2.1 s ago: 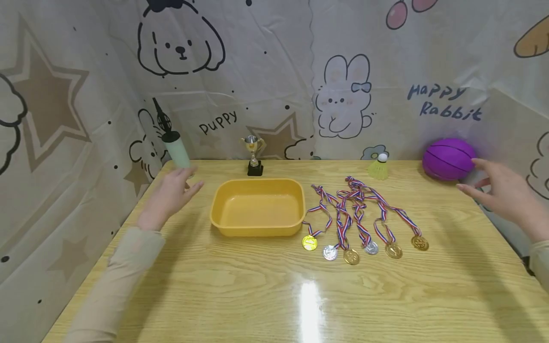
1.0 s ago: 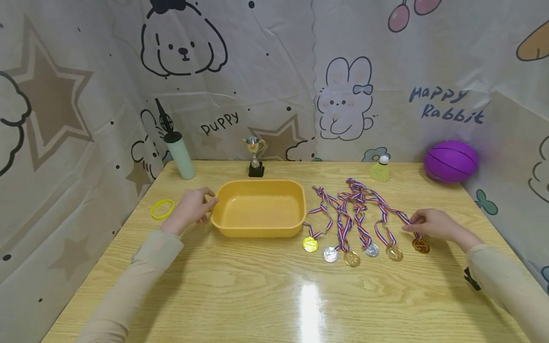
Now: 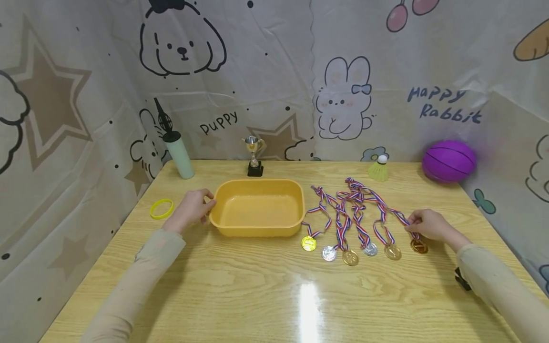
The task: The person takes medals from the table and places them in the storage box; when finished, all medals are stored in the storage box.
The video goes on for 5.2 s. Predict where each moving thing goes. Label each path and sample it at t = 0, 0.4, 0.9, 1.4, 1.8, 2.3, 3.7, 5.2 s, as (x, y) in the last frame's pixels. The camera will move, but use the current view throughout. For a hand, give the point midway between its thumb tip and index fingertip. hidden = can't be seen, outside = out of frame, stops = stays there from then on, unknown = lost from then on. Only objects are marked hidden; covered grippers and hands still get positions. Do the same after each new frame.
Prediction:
bronze medal with striped ribbon: (419, 246) (411, 241) (405, 235) (396, 226) (387, 223) (367, 203) (278, 196) (275, 219)
right hand: (402, 226) (400, 220) (396, 214) (389, 205) (379, 203) (359, 182) (277, 176) (270, 205)

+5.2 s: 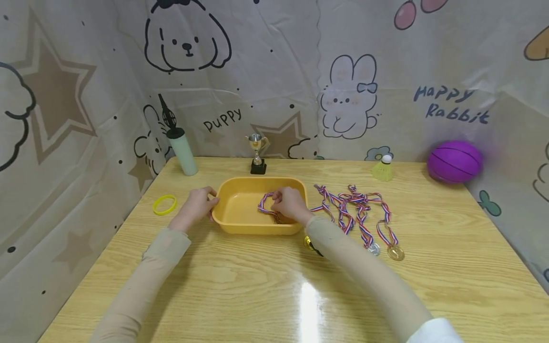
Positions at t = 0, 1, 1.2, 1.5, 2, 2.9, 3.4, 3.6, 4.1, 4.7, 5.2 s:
bronze medal with striped ribbon: (395, 252) (395, 252) (395, 252) (395, 252) (396, 253) (397, 253) (396, 252) (389, 236) (370, 193) (325, 187) (307, 193)
right hand: (273, 203) (343, 196) (369, 199) (386, 215) (381, 230) (383, 233) (384, 228) (387, 216) (373, 175) (329, 163) (308, 171)

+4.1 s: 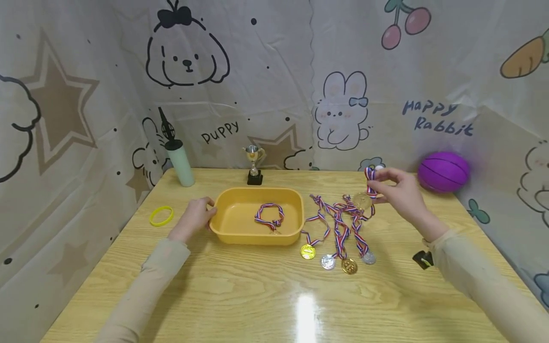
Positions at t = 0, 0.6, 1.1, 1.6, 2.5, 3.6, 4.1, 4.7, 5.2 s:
bronze medal with striped ribbon: (363, 200) (320, 194) (303, 200) (290, 207) (281, 227) stops
right hand: (366, 183) (323, 171) (304, 179) (293, 188) (278, 209) (277, 214) (277, 214) (279, 207) (339, 206)

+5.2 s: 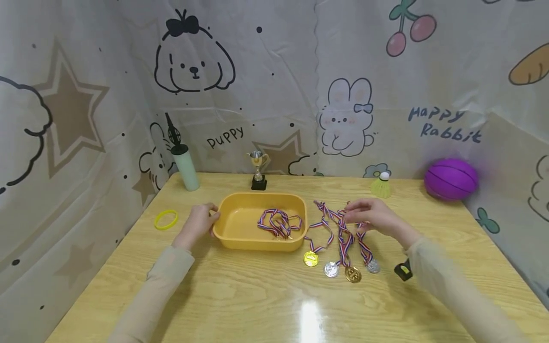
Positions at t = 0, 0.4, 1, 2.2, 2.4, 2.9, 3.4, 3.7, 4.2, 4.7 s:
silver medal with striped ribbon: (373, 267) (373, 267) (373, 266) (377, 263) (377, 262) (375, 260) (376, 236) (380, 218) (372, 198) (354, 180)
right hand: (343, 212) (367, 241) (360, 247) (367, 242) (365, 242) (364, 237) (368, 215) (371, 195) (360, 174) (342, 156)

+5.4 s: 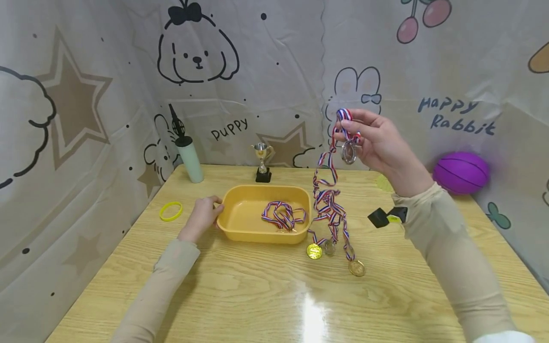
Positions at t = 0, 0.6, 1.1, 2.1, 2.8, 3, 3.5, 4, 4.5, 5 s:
silver medal with striped ribbon: (348, 152) (308, 171) (272, 198) (265, 225) stops
right hand: (339, 122) (298, 144) (265, 176) (259, 207) (260, 210) (260, 209) (261, 208) (275, 199) (329, 194) (346, 235)

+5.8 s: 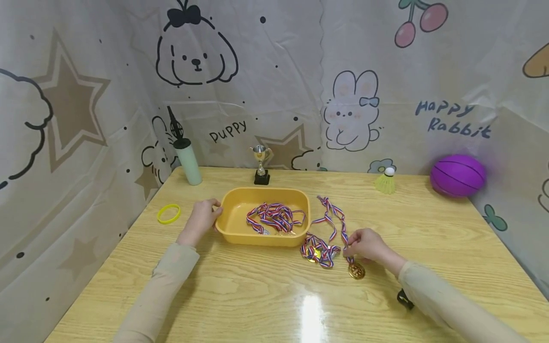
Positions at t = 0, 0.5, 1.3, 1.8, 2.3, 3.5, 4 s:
bronze medal with striped ribbon: (356, 271) (357, 266) (363, 260) (367, 242) (362, 209) (291, 195) (270, 207)
right hand: (343, 248) (345, 247) (351, 240) (356, 222) (354, 189) (286, 175) (267, 187)

